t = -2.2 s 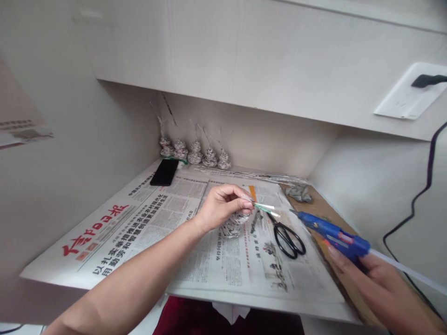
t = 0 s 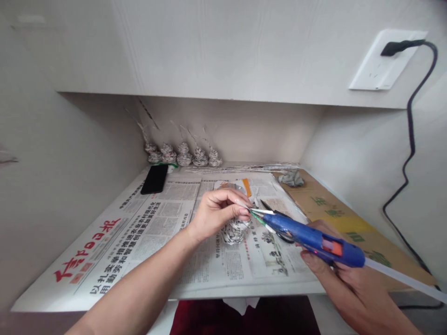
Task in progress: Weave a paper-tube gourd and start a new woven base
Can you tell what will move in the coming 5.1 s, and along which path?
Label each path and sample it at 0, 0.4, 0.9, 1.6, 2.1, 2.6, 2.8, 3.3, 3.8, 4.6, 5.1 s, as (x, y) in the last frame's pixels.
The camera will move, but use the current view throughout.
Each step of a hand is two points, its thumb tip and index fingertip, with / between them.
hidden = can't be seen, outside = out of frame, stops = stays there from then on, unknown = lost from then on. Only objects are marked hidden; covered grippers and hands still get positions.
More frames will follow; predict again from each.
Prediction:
blue hot glue gun: (318, 242) (318, 242) (318, 242) (328, 216) (320, 219) (320, 224) stops
left hand: (250, 211)/(247, 209) (250, 212)/(246, 211) (250, 212)/(247, 210) (251, 215)/(246, 206) (251, 214)/(247, 205) (254, 222)/(252, 213) (256, 222)/(253, 213) (254, 222)/(251, 213) (254, 222)/(251, 215) (247, 209)/(243, 205) (245, 201)/(245, 198)
right hand: (305, 253)/(302, 249) (305, 252)/(302, 250) (305, 252)/(302, 250) (335, 222)/(329, 215) (312, 220)/(310, 207) (263, 216)/(263, 213) (264, 216)/(264, 215) (264, 214)/(262, 211) (268, 217)/(256, 217) (260, 217)/(260, 192) (239, 214)/(240, 208)

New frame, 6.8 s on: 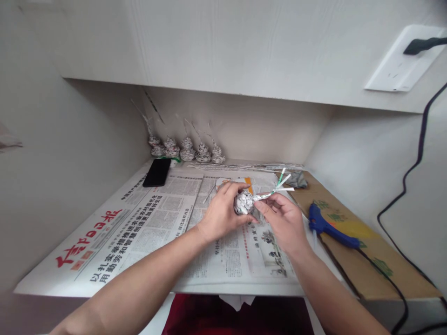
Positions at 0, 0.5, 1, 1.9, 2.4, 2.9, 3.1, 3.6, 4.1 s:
blue hot glue gun: (325, 226) (325, 226) (316, 219) (326, 226) (327, 237) (293, 235) stops
left hand: (259, 222)/(250, 188) (260, 220)/(253, 191) (256, 209)/(250, 188) (256, 215)/(249, 187) (259, 222)/(251, 193) (261, 226)/(255, 197) stops
right hand: (257, 203)/(261, 201) (260, 198)/(258, 200) (319, 219)/(319, 225) (332, 231)/(334, 226) (310, 247)/(306, 235) (287, 246)/(287, 237) (288, 246)/(287, 239) (290, 242)/(289, 235) (286, 243)/(286, 235)

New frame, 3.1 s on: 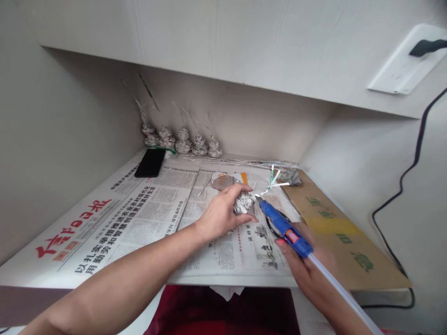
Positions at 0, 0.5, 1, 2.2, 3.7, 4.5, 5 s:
woven paper gourd with green-marked stem: (242, 206) (241, 206) (241, 206) (240, 205) (237, 216) (236, 220) (232, 222)
blue hot glue gun: (286, 230) (287, 229) (285, 229) (291, 226) (292, 225) (296, 230) (298, 226)
left hand: (256, 220)/(252, 191) (257, 219)/(249, 191) (258, 219)/(249, 189) (257, 216)/(247, 191) (258, 213)/(246, 197) (256, 206)/(243, 196) (249, 199)/(249, 197)

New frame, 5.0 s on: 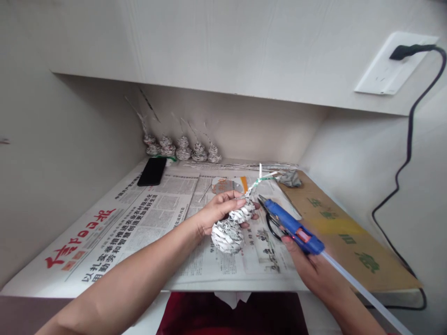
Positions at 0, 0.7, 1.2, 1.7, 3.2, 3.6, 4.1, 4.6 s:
woven paper gourd with green-marked stem: (232, 226) (229, 230) (227, 196) (214, 186) (233, 185) (233, 186) (232, 186) (229, 186)
blue hot glue gun: (293, 227) (291, 229) (329, 219) (326, 215) (329, 219) stops
left hand: (246, 203)/(247, 201) (243, 207)/(251, 207) (237, 199)/(231, 177) (222, 181)/(212, 170) (232, 187)/(230, 181) (232, 190)/(229, 179) (229, 189)/(230, 183) (225, 189)/(231, 185)
right hand: (285, 236)/(286, 231) (285, 242)/(280, 230) (329, 225)/(336, 218) (325, 216)/(335, 216) (233, 190)/(239, 176) (233, 192)/(237, 173) (234, 188)/(236, 175) (234, 189)/(232, 181)

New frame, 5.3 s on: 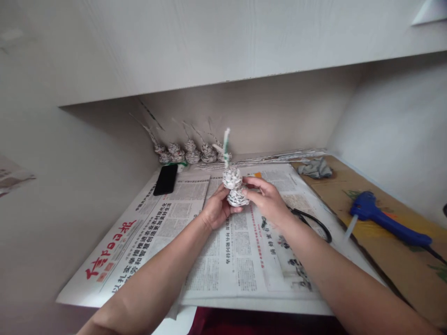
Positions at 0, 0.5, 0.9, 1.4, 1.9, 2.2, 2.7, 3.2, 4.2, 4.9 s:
woven paper gourd with green-marked stem: (235, 187) (236, 188) (246, 194) (246, 195) (244, 193) (244, 191) (245, 193) (245, 196) (219, 177) (220, 176)
left hand: (233, 187)/(236, 181) (234, 189)/(238, 184) (246, 200)/(247, 190) (248, 199)/(248, 193) (246, 199)/(246, 191) (246, 201)/(245, 188) (247, 204)/(248, 196) (248, 205)/(246, 200) (224, 182)/(224, 179) (232, 190)/(223, 176)
right hand: (242, 190)/(240, 180) (240, 191)/(241, 175) (241, 188)/(245, 175) (245, 183)/(245, 180) (240, 189)/(243, 179) (236, 192)/(244, 172) (236, 195)/(242, 175) (235, 195)/(241, 181) (234, 203)/(236, 187) (236, 201)/(237, 204)

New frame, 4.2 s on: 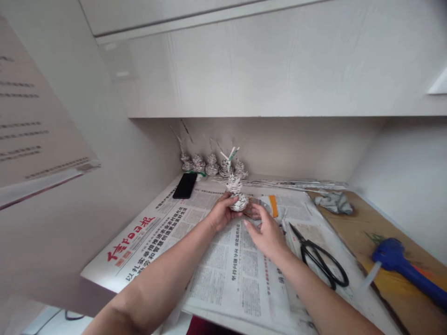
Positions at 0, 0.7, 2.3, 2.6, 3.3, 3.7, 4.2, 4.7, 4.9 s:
woven paper gourd with green-marked stem: (236, 193) (238, 192) (231, 196) (242, 184) (258, 164) (255, 167) (262, 167) stops
left hand: (240, 198)/(240, 195) (247, 207)/(239, 193) (239, 198)/(231, 192) unknown
right hand: (247, 221)/(251, 205) (249, 219)/(249, 222) (250, 227)/(248, 231) (247, 233)/(240, 233) stops

